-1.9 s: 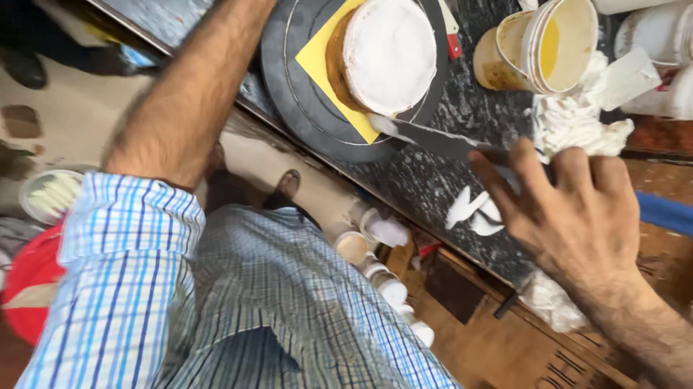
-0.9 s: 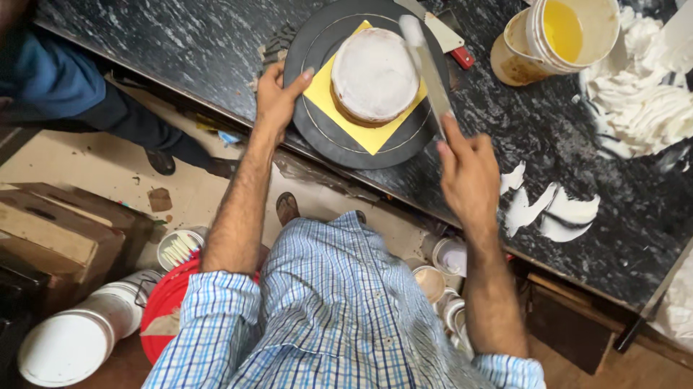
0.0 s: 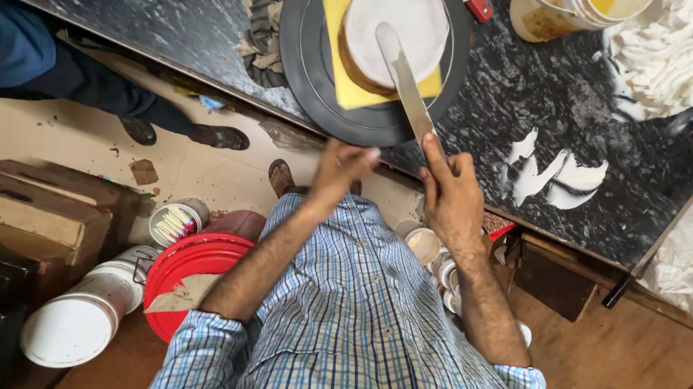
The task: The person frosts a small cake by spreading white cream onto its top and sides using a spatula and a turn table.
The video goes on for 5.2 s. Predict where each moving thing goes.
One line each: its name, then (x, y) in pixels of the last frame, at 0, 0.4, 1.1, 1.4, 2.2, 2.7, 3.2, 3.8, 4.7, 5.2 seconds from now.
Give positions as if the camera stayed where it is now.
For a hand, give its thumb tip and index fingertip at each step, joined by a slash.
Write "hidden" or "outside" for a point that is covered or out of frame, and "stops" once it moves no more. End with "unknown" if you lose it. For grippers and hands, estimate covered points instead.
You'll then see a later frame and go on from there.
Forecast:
long icing spatula with blue handle: (417, 110) (394, 102) (432, 88) (464, 122) (522, 221) (483, 206) (530, 244) (532, 169) (496, 158) (553, 186)
round dark grey turntable: (375, 54) (379, 63) (383, 76) (409, 87) (383, 67) (357, 31) (365, 11) stops
small white-topped cake on yellow board: (393, 39) (398, 45) (403, 59) (435, 71) (394, 61) (350, 19) outside stops
crumpled grey-brown rag: (262, 45) (262, 45) (262, 45) (262, 45) (262, 45) hidden hidden hidden (381, 113) (368, 112)
left hand: (370, 154)/(358, 138) (319, 97)/(310, 91) (301, 84)/(284, 75) (334, 108)/(324, 102) (347, 133)/(323, 117) (353, 124)/(354, 107) (242, 69)/(217, 52) outside (369, 99)/(365, 83) (362, 99)/(362, 84)
right hand: (422, 172)/(427, 139) (417, 159)/(413, 127) (499, 116)/(457, 89) (506, 146)/(477, 110) (486, 240)/(506, 219) (472, 233)/(488, 214) (502, 257)/(520, 254) (508, 186)/(533, 181) (477, 198)/(499, 176) (524, 215)/(527, 207)

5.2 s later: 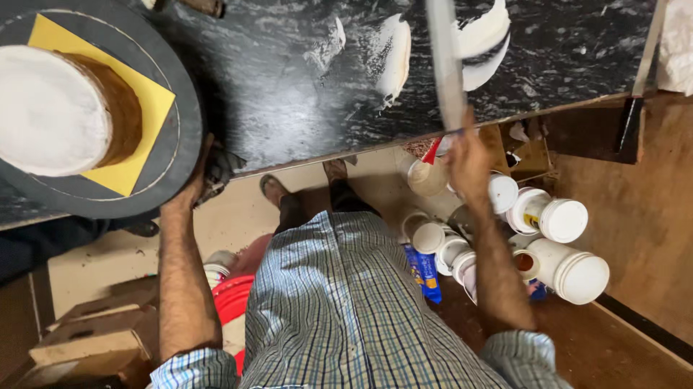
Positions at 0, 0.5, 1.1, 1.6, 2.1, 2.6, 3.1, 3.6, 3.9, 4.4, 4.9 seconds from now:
long icing spatula with blue handle: (452, 97) (403, 114) (345, 183) outside outside outside (511, 34) (372, 100) (324, 153) (336, 132) (333, 167)
crumpled grey-brown rag: (220, 168) (209, 176) (229, 149) (232, 165) (246, 156) (257, 135) (243, 125) (244, 114) (228, 125) (231, 128) (237, 128)
left hand: (211, 157)/(202, 144) (193, 170)/(190, 167) (199, 140)/(193, 137) (203, 138)/(183, 145) (232, 144)/(223, 155) (255, 115)/(243, 127) (258, 120)/(237, 109) (256, 138)/(249, 117) (241, 135)/(224, 121) (233, 131)/(204, 133) (233, 139)/(205, 134)
right hand: (442, 148)/(443, 134) (425, 141)/(429, 139) (376, 211)/(375, 183) outside (590, 3)/outside outside (497, 100)/(515, 69) (391, 154)/(391, 121) (349, 197)/(349, 172) (373, 177)/(378, 153) (377, 197)/(369, 172)

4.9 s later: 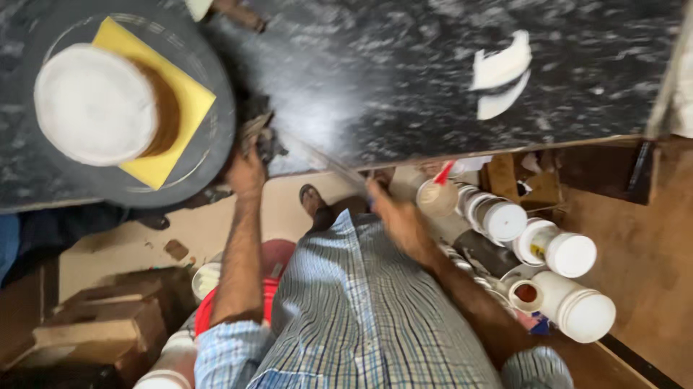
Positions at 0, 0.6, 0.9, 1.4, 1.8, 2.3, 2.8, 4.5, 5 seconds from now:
long icing spatula with blue handle: (346, 173) outside outside outside outside (544, 116) (315, 166) (503, 137) (463, 144)
crumpled grey-brown rag: (258, 130) (254, 132) (263, 134) (259, 128) (262, 122) (271, 152) (306, 154) (269, 112) (269, 112)
left hand: (253, 140)/(228, 133) (268, 135)/(239, 123) (269, 127)/(239, 118) (270, 124)/(241, 115) (270, 112)/(241, 105) (282, 160)/(248, 155) (317, 152)/(316, 141) outside outside
right hand: (386, 205)/(380, 180) (654, 1)/outside (638, 10)/outside (652, 1)/outside (638, 39)/(652, 7) (540, 158)/(527, 165) (343, 207)/(352, 203) (493, 164)/(511, 142) (471, 180)/(474, 155)

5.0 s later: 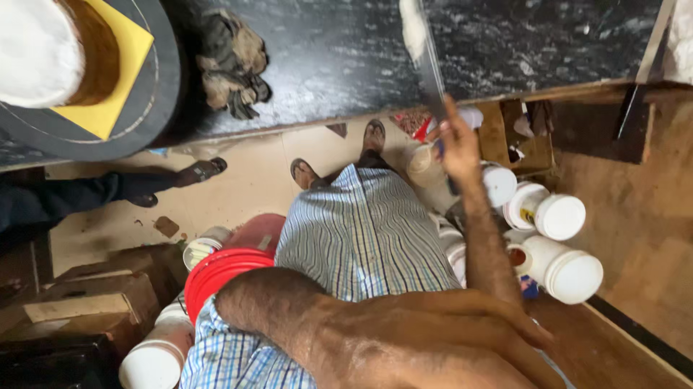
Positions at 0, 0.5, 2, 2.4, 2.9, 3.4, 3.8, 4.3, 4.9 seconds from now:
long icing spatula with blue handle: (432, 84) (492, 66) outside outside outside (514, 20) outside outside (497, 30)
left hand: outside outside (288, 120)/(232, 78) (295, 131)/(229, 96) (292, 120)/(234, 90) (281, 123)/(236, 78) (290, 115)/(246, 68) (310, 113)/(253, 85) (301, 103)/(260, 73)
right hand: (440, 123)/(445, 97) (478, 124)/(481, 91) outside outside outside (519, 106)/(528, 68) outside outside (489, 73)/(501, 44)

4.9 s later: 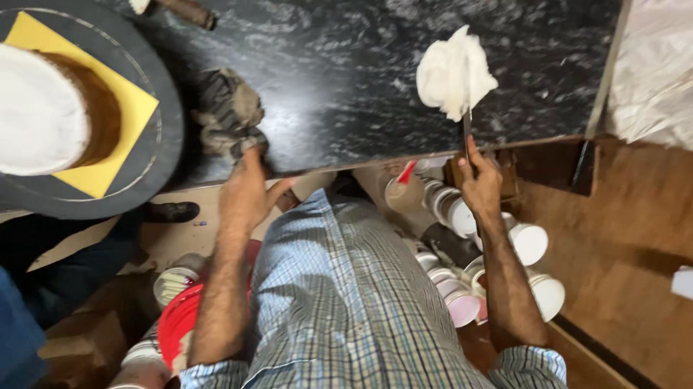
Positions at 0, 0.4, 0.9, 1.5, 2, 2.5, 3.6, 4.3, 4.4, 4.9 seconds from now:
long icing spatula with blue handle: (467, 119) (461, 125) (426, 142) (491, 157) (469, 100) outside (555, 190) (441, 139) (432, 126) (412, 118)
crumpled grey-brown rag: (230, 112) (224, 102) (222, 95) (205, 113) stops
left hand: (293, 182)/(252, 153) (263, 150)/(230, 111) (278, 159)/(235, 114) (247, 120)/(250, 113) outside outside outside outside/(444, 348) outside outside
right hand: (462, 154)/(471, 130) (445, 154)/(455, 141) (432, 176)/(424, 150) (485, 176)/(492, 153) (462, 139)/(487, 102) outside (560, 222)/(583, 219) (440, 150)/(456, 133) (422, 149)/(436, 128) (406, 152)/(410, 126)

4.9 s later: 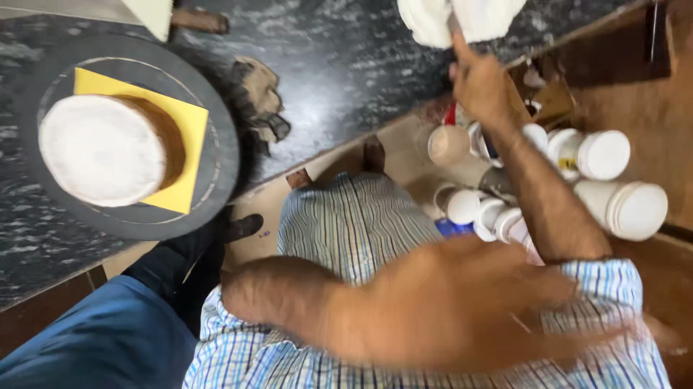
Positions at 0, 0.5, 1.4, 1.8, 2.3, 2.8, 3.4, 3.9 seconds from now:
long icing spatula with blue handle: (456, 30) (391, 48) (484, 21) (471, 45) (422, 44) (434, 55) (456, 27) (419, 40)
crumpled grey-brown rag: (258, 99) (229, 93) (214, 86) stops
left hand: (543, 327)/(581, 322) (259, 108)/(235, 84) (242, 98)/(230, 89) (243, 105)/(231, 89) (241, 99)/(228, 84) (240, 102)/(228, 85) (243, 102)/(232, 88) (247, 104)/(234, 86)
right hand: (459, 71)/(457, 41) (414, 96)/(405, 55) (476, 53)/(474, 29) (467, 64)/(463, 32) (420, 72)/(421, 61) (438, 92)/(443, 61) (449, 63)/(451, 42) (424, 76)/(421, 53)

